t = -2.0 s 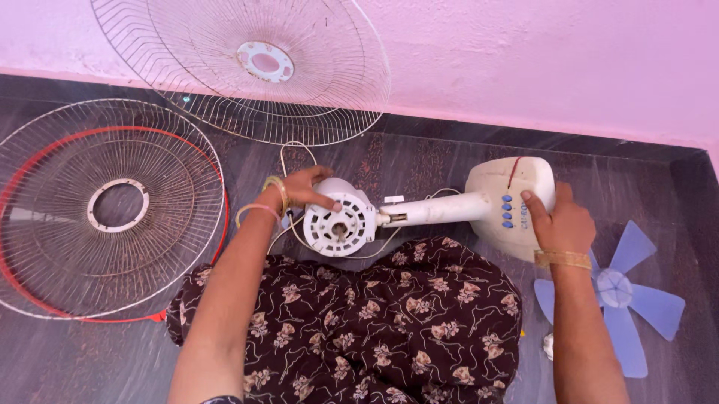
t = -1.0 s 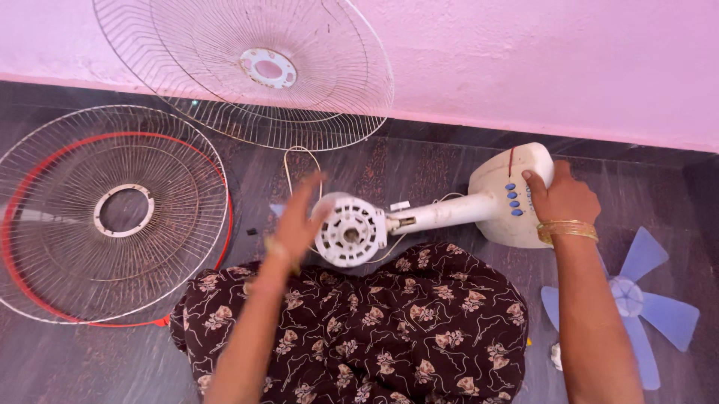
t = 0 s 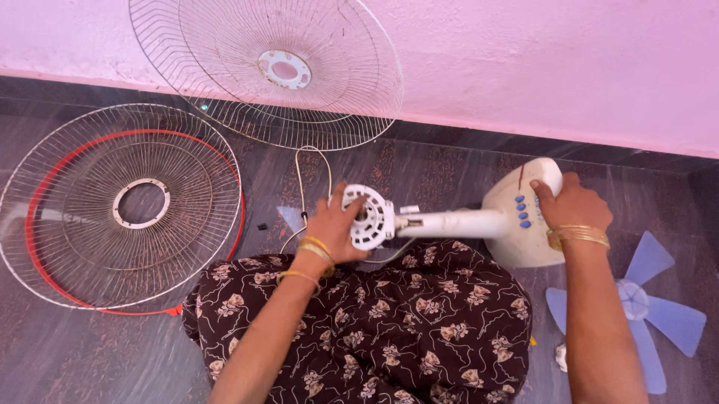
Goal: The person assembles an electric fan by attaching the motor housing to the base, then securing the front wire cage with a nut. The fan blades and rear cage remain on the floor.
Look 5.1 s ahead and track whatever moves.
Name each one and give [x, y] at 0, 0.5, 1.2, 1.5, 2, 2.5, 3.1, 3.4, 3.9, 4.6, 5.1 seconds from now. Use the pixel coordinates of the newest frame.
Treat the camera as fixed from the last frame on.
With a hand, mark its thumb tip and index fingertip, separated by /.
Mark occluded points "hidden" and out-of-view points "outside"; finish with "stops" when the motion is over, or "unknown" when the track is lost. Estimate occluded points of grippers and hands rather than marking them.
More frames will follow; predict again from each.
white table fan body with motor and base: [461, 224] [459, 230] [459, 230] [458, 231] [455, 231] [450, 229] [434, 225] [436, 225] [438, 225] [438, 224] [451, 227]
white wire fan grille: [284, 70] [284, 70] [284, 70] [284, 70] [284, 70] [284, 70] [284, 70] [284, 70] [284, 76] [290, 68] [329, 34]
left hand: [363, 256]/[364, 199] [367, 265]/[361, 202] [365, 267]/[360, 205] [366, 266]/[360, 204] [368, 267]/[357, 203] [367, 268]/[355, 199] [372, 259]/[352, 198] [372, 258]/[353, 197] [374, 258]/[354, 195] [375, 255]/[350, 196] [376, 254]/[349, 201]
right hand: [534, 183]/[565, 187] [525, 189]/[568, 162] [386, 238]/[390, 205] [384, 239]/[389, 203] [388, 227]/[390, 200] [384, 213]/[383, 190] [361, 73]/[377, 22] [351, 42]/outside [336, 13]/outside outside [491, 4]/outside

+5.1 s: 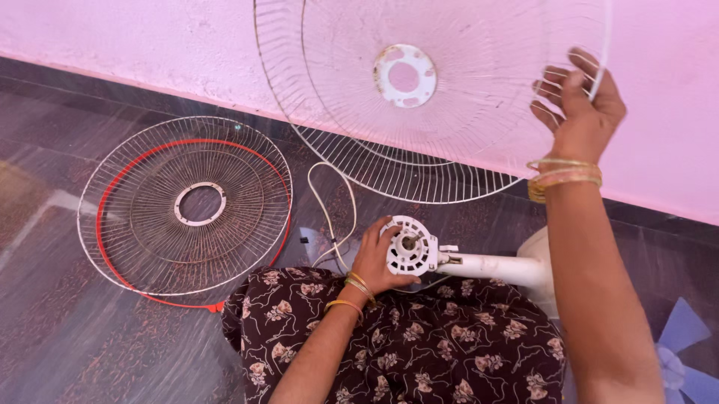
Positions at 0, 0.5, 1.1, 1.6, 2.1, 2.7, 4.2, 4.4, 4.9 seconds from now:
white table fan body with motor and base: [498, 268] [499, 270] [501, 276] [492, 280] [493, 278] [491, 277] stops
white wire fan grille: [404, 76] [454, 109] [449, 167] [408, 227] [406, 239] [401, 239] [395, 253] stops
left hand: [418, 283]/[398, 228] [418, 281]/[398, 225] [415, 279]/[386, 223] [426, 277]/[409, 221] [427, 275]/[414, 225] [423, 272]/[415, 228] [386, 267]/[384, 238] [385, 265]/[384, 238] [367, 258]/[365, 237]
right hand: [572, 71]/[572, 55] [691, 120]/[704, 94] [617, 238]/[599, 221] [529, 284]/[513, 273] [524, 287]/[507, 279] [502, 281]/[497, 271] [408, 259]/[394, 246] [403, 271]/[394, 216] [399, 277]/[409, 235]

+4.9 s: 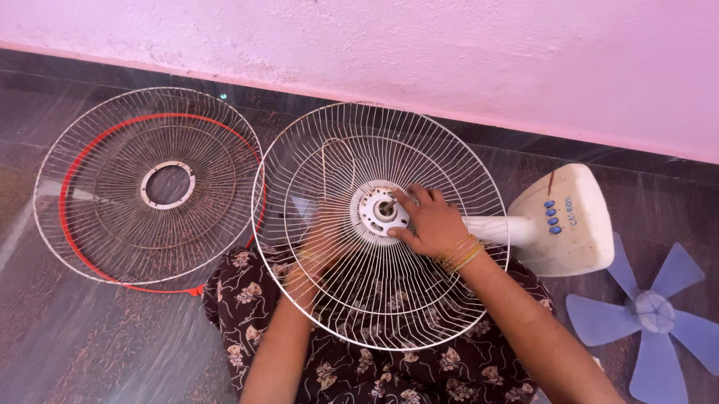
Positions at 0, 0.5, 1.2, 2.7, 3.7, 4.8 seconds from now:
left hand: [357, 218]/[353, 197] [268, 206]/[266, 190] [274, 195]/[278, 165] [386, 198]/[396, 192] stops
right hand: [391, 233]/[398, 190] [389, 234]/[399, 192] [476, 191]/[486, 162] [380, 251]/[407, 201] [337, 345]/[344, 331] [399, 271]/[414, 228]

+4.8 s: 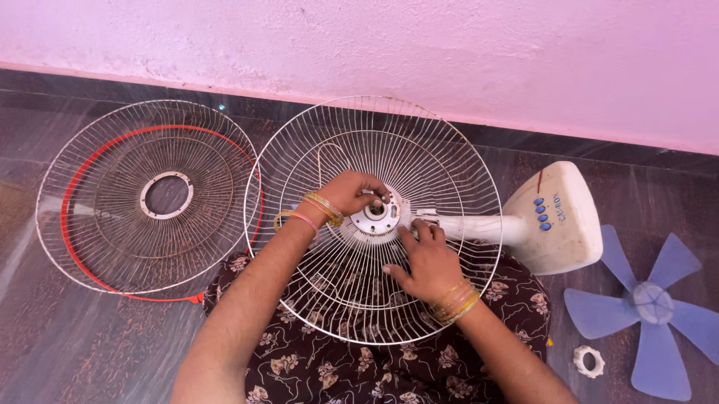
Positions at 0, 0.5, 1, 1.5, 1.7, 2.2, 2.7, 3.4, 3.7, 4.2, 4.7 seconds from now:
left hand: [377, 203]/[387, 197] [385, 202]/[391, 193] [382, 201]/[389, 192] [383, 200]/[388, 193] [381, 201]/[388, 193] [382, 199]/[388, 191] [383, 198]/[390, 192] [391, 203]/[397, 196] [395, 203]/[401, 197] [396, 209]/[391, 200] [381, 199]/[377, 182]
right hand: [389, 269]/[403, 226] [393, 254]/[409, 212] [480, 201]/[498, 183] [489, 211]/[488, 186] [487, 202]/[488, 179] [476, 172]/[473, 151] [475, 181]/[475, 161] [480, 191]/[482, 168] [485, 195]/[489, 170] [480, 199]/[482, 176] [478, 197]/[474, 184]

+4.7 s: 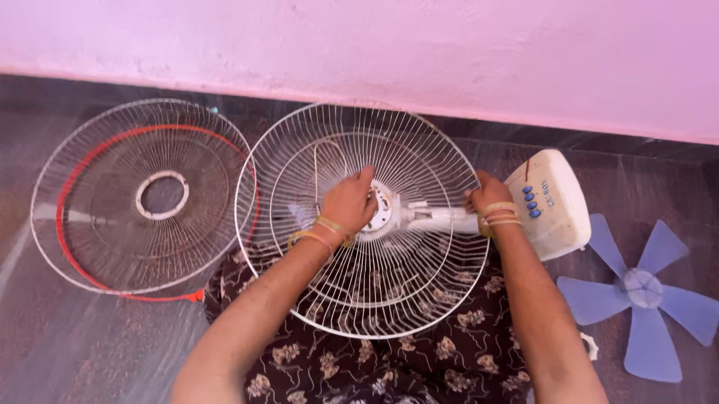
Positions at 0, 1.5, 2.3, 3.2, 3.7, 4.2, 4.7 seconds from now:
left hand: [375, 195]/[371, 178] [369, 201]/[365, 197] [288, 183]/[265, 128] [248, 188]/[238, 148] [354, 176]/[343, 142] [349, 175]/[343, 146] [298, 164]/[277, 118]
right hand: [472, 190]/[468, 177] [426, 201]/[444, 161] [368, 231]/[372, 195] [353, 202]/[354, 192] [351, 205]/[351, 195] [344, 207]/[346, 201] [347, 206]/[347, 202]

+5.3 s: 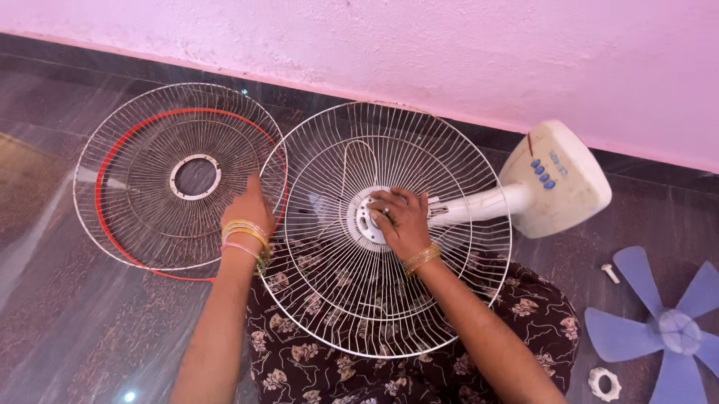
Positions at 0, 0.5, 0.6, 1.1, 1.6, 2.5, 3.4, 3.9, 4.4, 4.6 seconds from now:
white table fan body with motor and base: [470, 209] [480, 220] [478, 221] stops
left hand: [265, 201]/[253, 174] [290, 188]/[291, 140] [344, 206]/[329, 161] [364, 234]/[355, 173] [370, 222]/[375, 188] [378, 228]/[376, 191] [371, 227]/[376, 187] [322, 209]/[321, 160] [273, 166]/[279, 119] [275, 162]/[278, 117]
right hand: [371, 214]/[370, 208] [370, 211]/[369, 207] [370, 211]/[370, 205] [371, 209]/[372, 202] [373, 215]/[373, 199] [407, 227]/[391, 189] [404, 232]/[390, 192] [380, 234]/[391, 196] [372, 231]/[390, 195] [372, 235]/[390, 196]

